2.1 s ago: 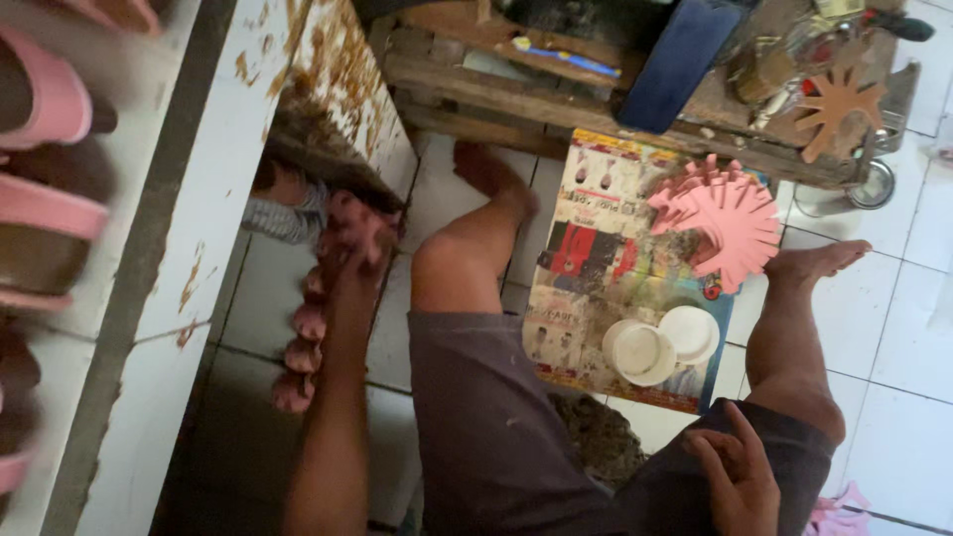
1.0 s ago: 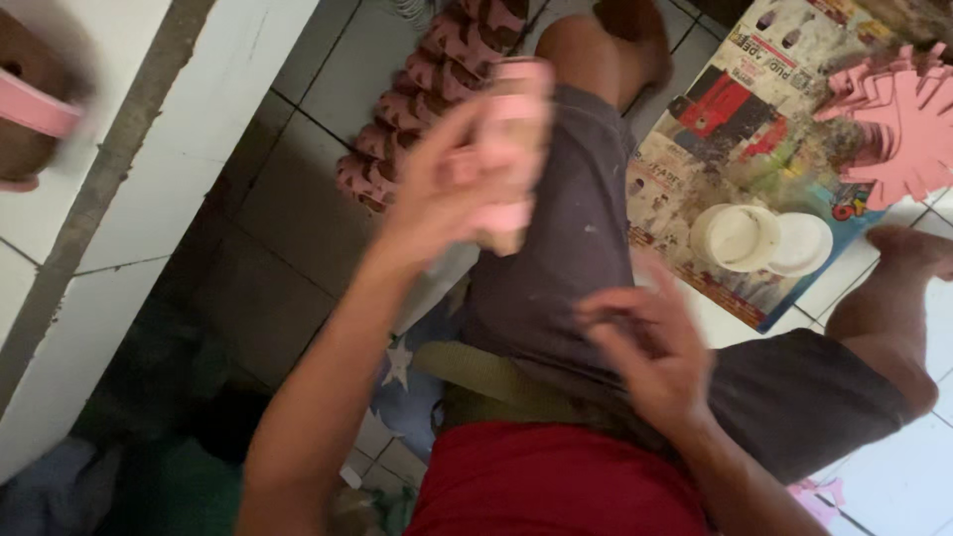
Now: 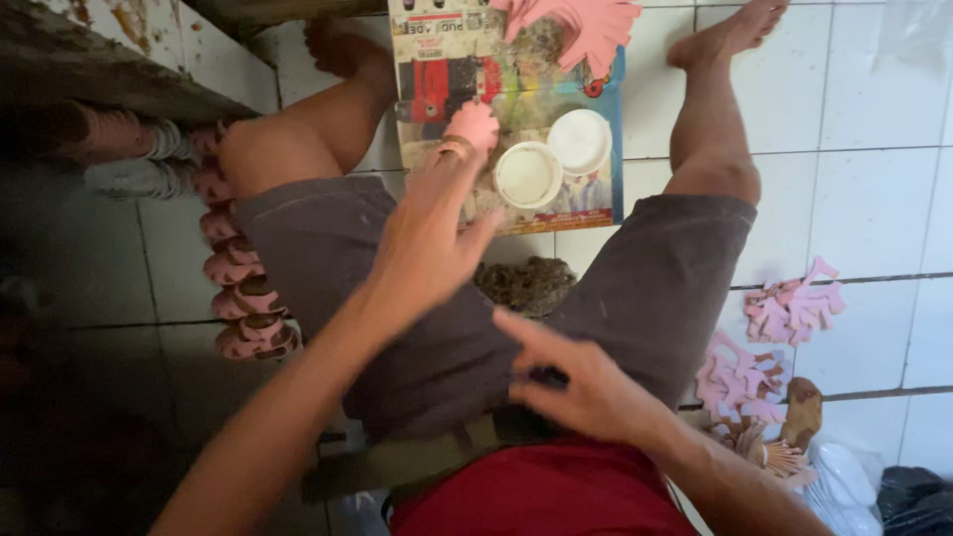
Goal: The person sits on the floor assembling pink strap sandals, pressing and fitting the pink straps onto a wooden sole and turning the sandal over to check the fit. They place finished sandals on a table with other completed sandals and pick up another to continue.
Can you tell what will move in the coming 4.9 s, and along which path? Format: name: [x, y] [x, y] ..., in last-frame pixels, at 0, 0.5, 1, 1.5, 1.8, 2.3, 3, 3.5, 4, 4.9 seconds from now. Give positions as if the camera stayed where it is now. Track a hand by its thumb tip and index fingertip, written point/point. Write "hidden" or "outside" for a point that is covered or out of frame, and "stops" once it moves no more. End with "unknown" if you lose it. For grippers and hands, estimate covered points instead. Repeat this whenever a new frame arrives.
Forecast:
left hand: [497, 218]/[487, 156] [506, 381]/[512, 359] [508, 383]/[550, 374] [513, 312]/[530, 304] [509, 310]/[531, 297] [521, 318]/[528, 308] [510, 316]/[531, 317] [473, 294]/[501, 271] [277, 441]/[269, 442] [387, 504]/[393, 524]
right hand: [515, 396]/[495, 313] [557, 402]/[543, 305] [549, 381]/[551, 290] [540, 327]/[548, 241] [539, 329]/[545, 256] [536, 343]/[534, 264] [531, 338]/[538, 266] [533, 387]/[542, 317] [423, 507]/[333, 445] [358, 485]/[270, 467]

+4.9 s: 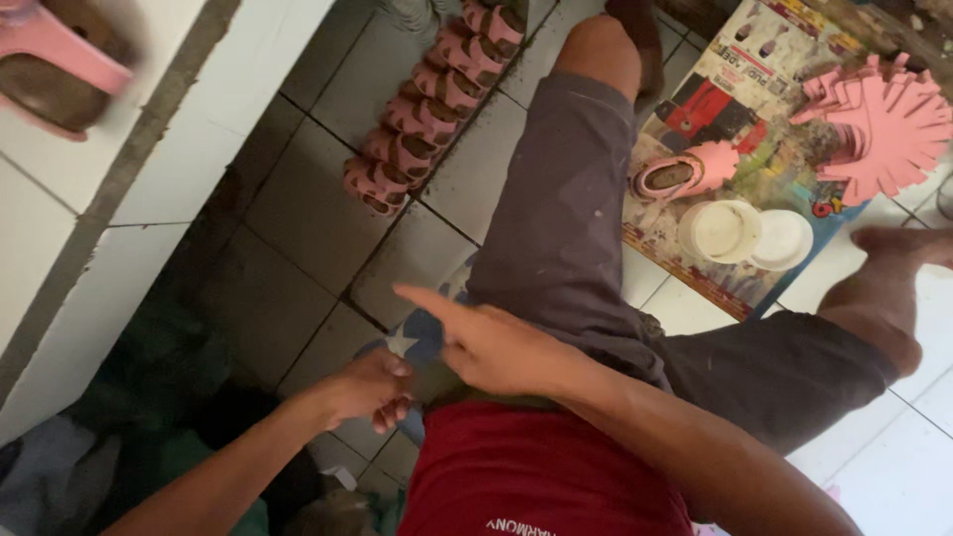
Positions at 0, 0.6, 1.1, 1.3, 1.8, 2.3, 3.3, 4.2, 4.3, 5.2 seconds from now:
pink strap sandal on a last: [685, 171] [685, 171] [685, 171] [685, 171] [685, 171] [696, 130] [748, 311] [740, 337] [737, 328] [737, 325]
left hand: [413, 386]/[407, 405] [414, 387]/[403, 404] [414, 398]/[399, 411] [378, 368]/[365, 375] [716, 146]/[736, 111] [762, 119]/[762, 67] [817, 349]/[890, 334] [800, 370]/[842, 376] [792, 372]/[835, 360] [792, 365]/[835, 361]
right hand: [450, 347]/[401, 279] [445, 363]/[396, 304] [391, 404]/[376, 345] [395, 397]/[350, 323] [746, 256]/[766, 228] [706, 248]/[751, 210] outside [928, 411]/outside outside outside

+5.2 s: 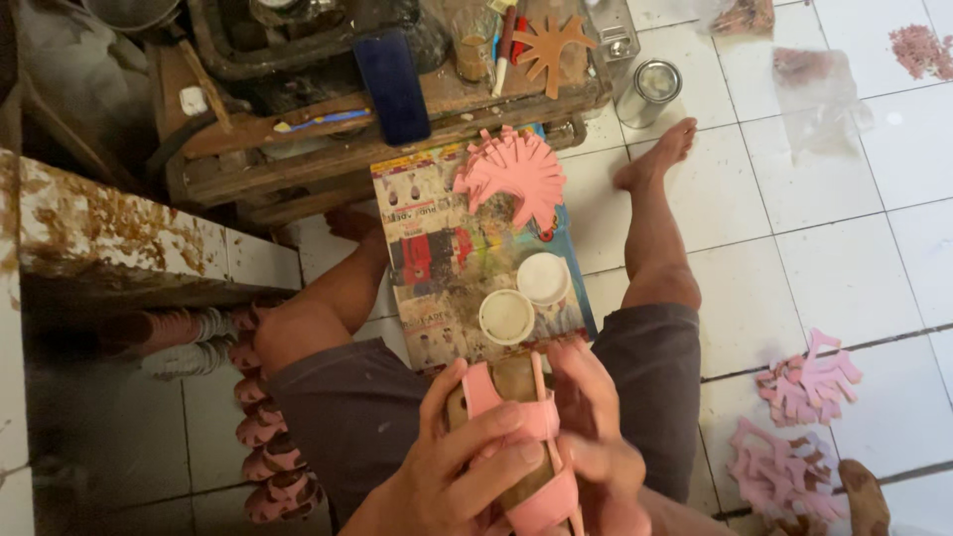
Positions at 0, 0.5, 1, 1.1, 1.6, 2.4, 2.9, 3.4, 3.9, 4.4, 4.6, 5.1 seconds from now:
pink strap sandal on a last: [514, 444] [517, 439] [512, 435] [517, 432] [512, 424] [511, 388] [507, 382] [426, 399] [486, 389] [529, 403] stops
left hand: [532, 481]/[536, 469] [553, 507]/[555, 512] [550, 487]/[544, 489] [557, 496]/[550, 496] [538, 455]/[541, 457] [527, 396]/[526, 386] [524, 397]/[514, 375] [457, 423]/[399, 380] [494, 413]/[475, 359] [528, 420]/[514, 351] [535, 432]/[520, 351] [561, 450]/[534, 348]
right hand: [625, 506]/[566, 427] [622, 510]/[567, 437] [611, 485]/[560, 423] [620, 477]/[557, 411] [586, 507]/[561, 455] [613, 509]/[555, 414] [614, 452]/[544, 398] [504, 350]/[501, 310] [573, 412]/[532, 384] [617, 426]/[551, 362] [612, 440]/[551, 379] [608, 445]/[561, 378]

